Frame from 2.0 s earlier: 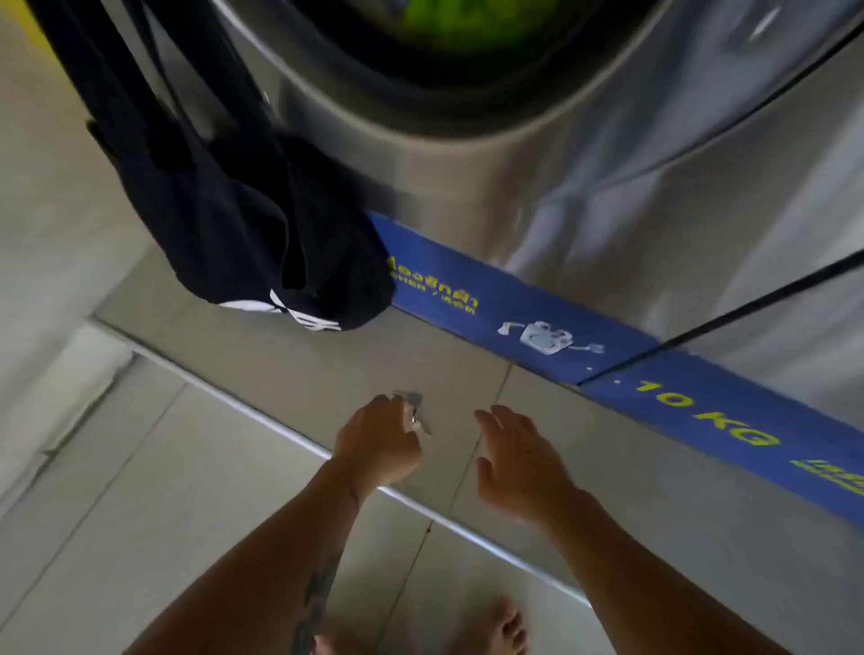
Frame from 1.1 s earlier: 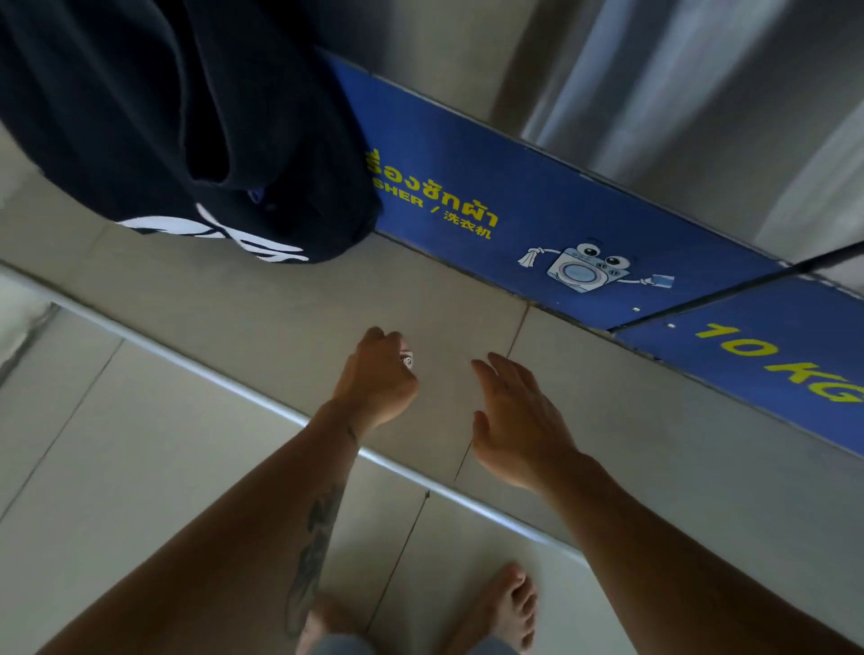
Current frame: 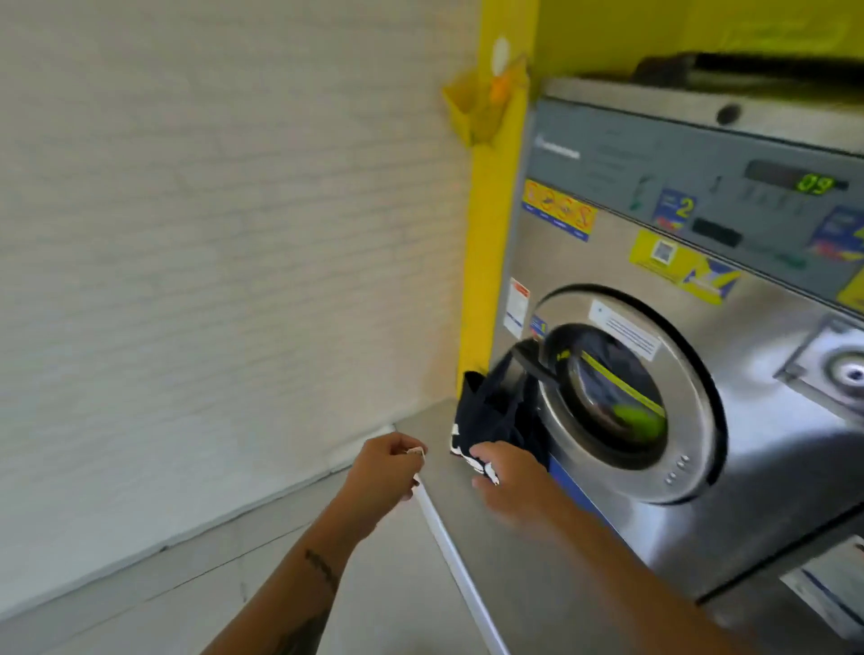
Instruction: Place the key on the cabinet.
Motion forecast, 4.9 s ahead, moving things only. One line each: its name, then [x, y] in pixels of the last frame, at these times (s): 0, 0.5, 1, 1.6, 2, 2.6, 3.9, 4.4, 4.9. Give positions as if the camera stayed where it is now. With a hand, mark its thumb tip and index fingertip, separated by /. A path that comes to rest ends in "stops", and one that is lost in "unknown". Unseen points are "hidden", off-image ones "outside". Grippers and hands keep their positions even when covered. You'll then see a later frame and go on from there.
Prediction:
small metal keys on a ring: [417, 452] outside hidden hidden hidden hidden hidden hidden hidden
left hand: [414, 458]/[426, 458] outside unknown
right hand: [477, 476]/[475, 460] [97, 605]/[96, 553] unknown

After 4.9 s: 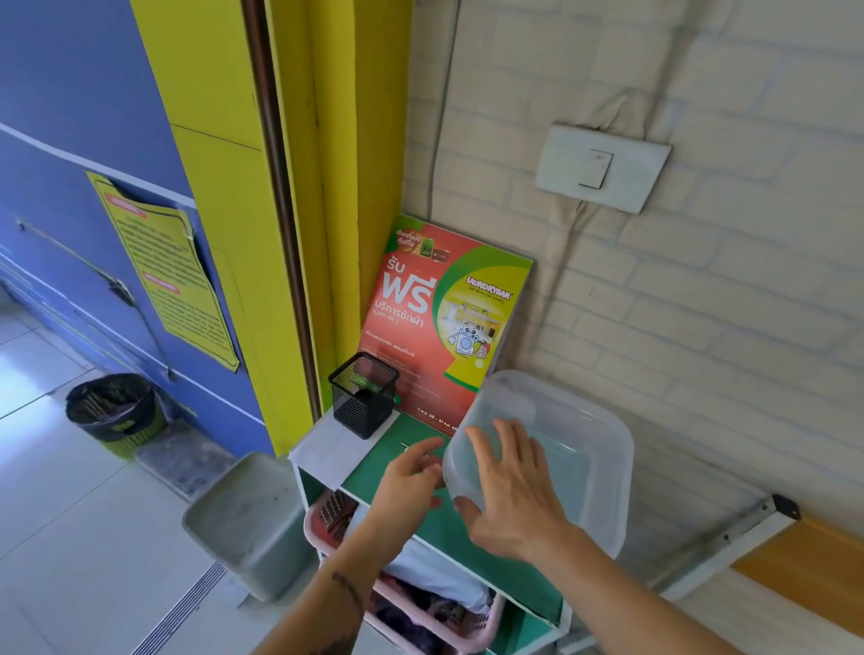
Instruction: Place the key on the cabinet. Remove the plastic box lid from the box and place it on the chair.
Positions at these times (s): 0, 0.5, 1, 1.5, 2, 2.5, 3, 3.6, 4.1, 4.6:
clear plastic box lid: [543, 455] [544, 457] [542, 458] [550, 442] [540, 448] [545, 448] [622, 473] outside outside outside
left hand: [434, 472]/[446, 445] [451, 474]/[460, 451] [447, 476]/[460, 450] [447, 482]/[461, 452] [458, 426]/[465, 400] [515, 442]/[494, 397] [596, 476]/[566, 412] outside outside outside
right hand: [458, 497]/[473, 425] [458, 491]/[471, 418] [460, 493]/[470, 429] [471, 458]/[473, 394] [563, 451]/[584, 402] [573, 459]/[616, 424] [690, 500]/[735, 465] outside outside outside

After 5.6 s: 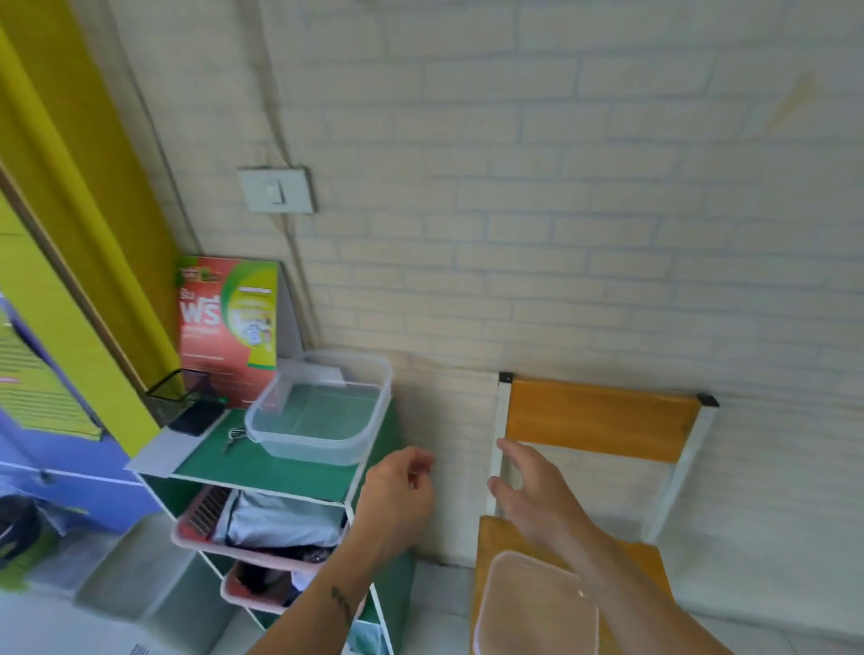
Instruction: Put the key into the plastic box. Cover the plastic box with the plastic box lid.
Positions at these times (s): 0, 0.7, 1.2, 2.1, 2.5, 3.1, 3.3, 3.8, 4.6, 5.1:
small metal keys on a ring: [235, 438] hidden hidden [263, 371] hidden hidden hidden [302, 416] stops
left hand: [414, 477]/[433, 461] [226, 421]/[243, 397] [229, 461]/[255, 415] [254, 373]/[264, 369] [292, 409]/[302, 412] [281, 392]/[301, 377] [283, 375]/[302, 370] [412, 423]/[425, 412] [511, 636]/[498, 586] [509, 635]/[497, 590]
right hand: [486, 473]/[492, 434] [297, 433]/[312, 391] [285, 457]/[291, 441] [314, 454]/[305, 446] [312, 453]/[306, 443] [311, 451]/[310, 441] [300, 448]/[305, 433] [464, 473]/[476, 446] [552, 653]/[574, 616] [545, 647]/[573, 622]

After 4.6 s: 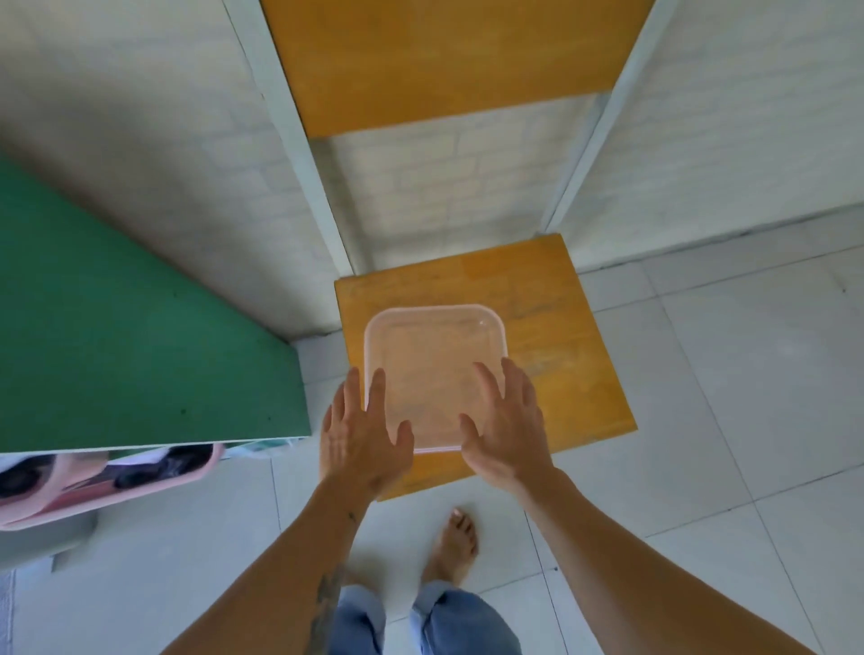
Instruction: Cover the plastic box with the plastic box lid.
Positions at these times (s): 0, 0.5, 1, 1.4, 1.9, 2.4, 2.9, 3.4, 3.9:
clear plastic box lid: [435, 377] [434, 382] [415, 324] [144, 42] hidden outside outside outside outside
left hand: [408, 418]/[377, 368] [406, 415]/[379, 369] [333, 356]/[298, 281] outside unknown
right hand: [462, 413]/[481, 360] [452, 406]/[479, 363] [463, 348]/[498, 284] [294, 20]/outside unknown

